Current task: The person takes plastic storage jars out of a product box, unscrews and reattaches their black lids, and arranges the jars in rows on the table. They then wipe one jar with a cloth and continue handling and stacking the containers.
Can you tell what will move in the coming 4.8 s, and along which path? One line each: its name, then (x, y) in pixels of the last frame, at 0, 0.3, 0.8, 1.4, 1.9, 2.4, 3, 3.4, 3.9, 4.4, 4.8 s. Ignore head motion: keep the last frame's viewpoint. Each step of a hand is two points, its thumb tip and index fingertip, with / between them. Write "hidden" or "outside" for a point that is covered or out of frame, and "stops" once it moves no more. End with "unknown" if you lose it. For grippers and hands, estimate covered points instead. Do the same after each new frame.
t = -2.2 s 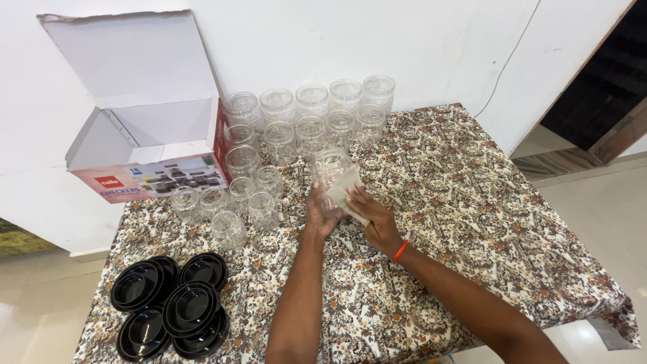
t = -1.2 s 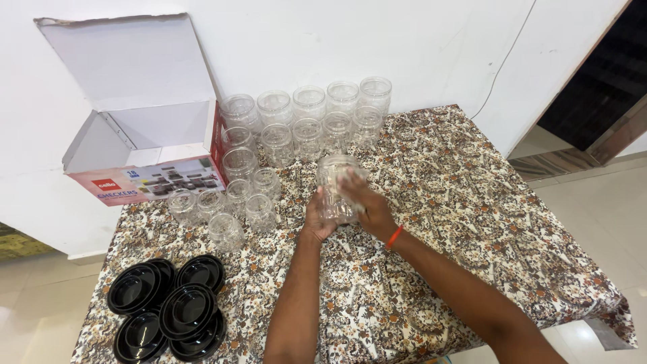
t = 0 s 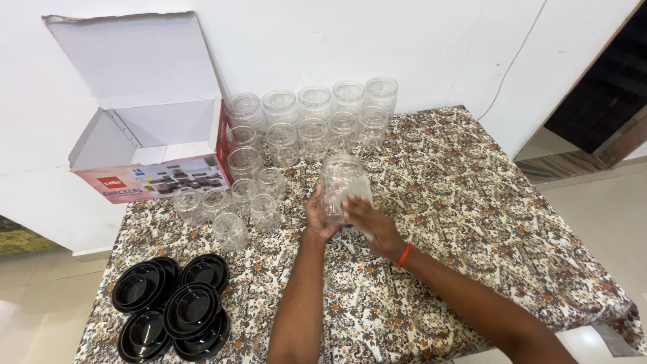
white wiping cloth: (357, 195) (368, 177) (366, 205) (378, 207) (374, 185) (378, 186) (376, 191) (359, 190) (354, 181) (368, 178) (339, 179)
left hand: (319, 185)/(341, 182) (321, 186)/(346, 183) (315, 183)/(331, 175) (367, 218)/(316, 162) (366, 221)/(309, 174) (366, 220)/(305, 177) (360, 220)/(305, 173) (360, 216)/(310, 175) (364, 219)/(317, 174) (364, 221)/(319, 175) (367, 221)/(314, 178)
right hand: (366, 215)/(344, 211) (369, 188)/(357, 178) (370, 210)/(359, 187) (387, 192)/(369, 188) (379, 195)/(373, 185) (381, 190)/(375, 181) (376, 191)/(370, 182) (360, 212)/(350, 202) (363, 192)/(351, 184) (369, 184)/(359, 173) (342, 209)/(326, 196)

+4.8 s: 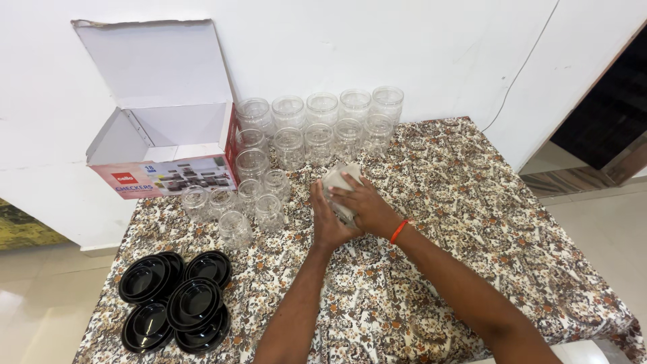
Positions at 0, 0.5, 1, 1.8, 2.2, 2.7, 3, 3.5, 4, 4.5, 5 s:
white wiping cloth: (343, 182) (342, 175) (376, 177) (347, 170) (377, 185) (340, 184) (372, 207) (349, 200) (373, 210) (374, 187) (364, 185)
left hand: (369, 224)/(318, 180) (370, 229)/(324, 181) (375, 231)/(325, 184) (370, 229)/(327, 178) (367, 226)/(322, 178) (364, 221)/(315, 177) (360, 216)/(311, 177) (360, 213)/(311, 177) (366, 223)/(313, 176) stops
right hand: (345, 211)/(330, 198) (353, 201)/(329, 203) (368, 178)/(359, 175) (355, 185)/(340, 177) (376, 177)/(364, 180) (353, 208)/(335, 194) (381, 192)/(369, 194) (362, 226)/(340, 218) (385, 201)/(373, 201) (382, 197)/(378, 191) (375, 196)/(364, 182)

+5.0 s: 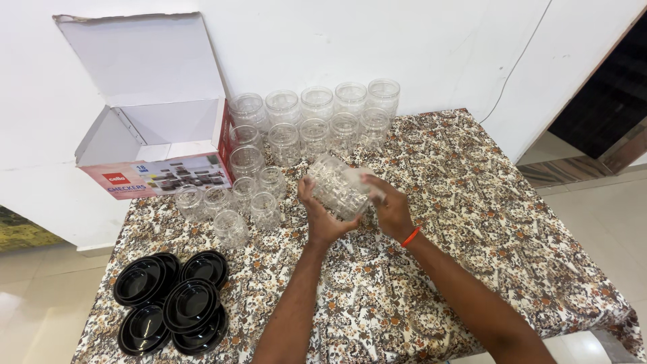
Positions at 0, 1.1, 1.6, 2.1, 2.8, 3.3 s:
large clear plastic jar: (338, 187) (346, 196) (356, 193) (352, 187) (352, 193) (348, 193)
white wiping cloth: (361, 182) (337, 164) (347, 160) (333, 172) (352, 170) (346, 174)
left hand: (363, 217)/(309, 179) (370, 224)/(329, 177) (372, 227)/(330, 179) (370, 229)/(325, 181) stops
right hand: (372, 193)/(361, 178) (340, 182)/(331, 175) (361, 171)/(351, 168) (340, 209)/(332, 204) (363, 176)/(353, 174) (355, 189)/(348, 188)

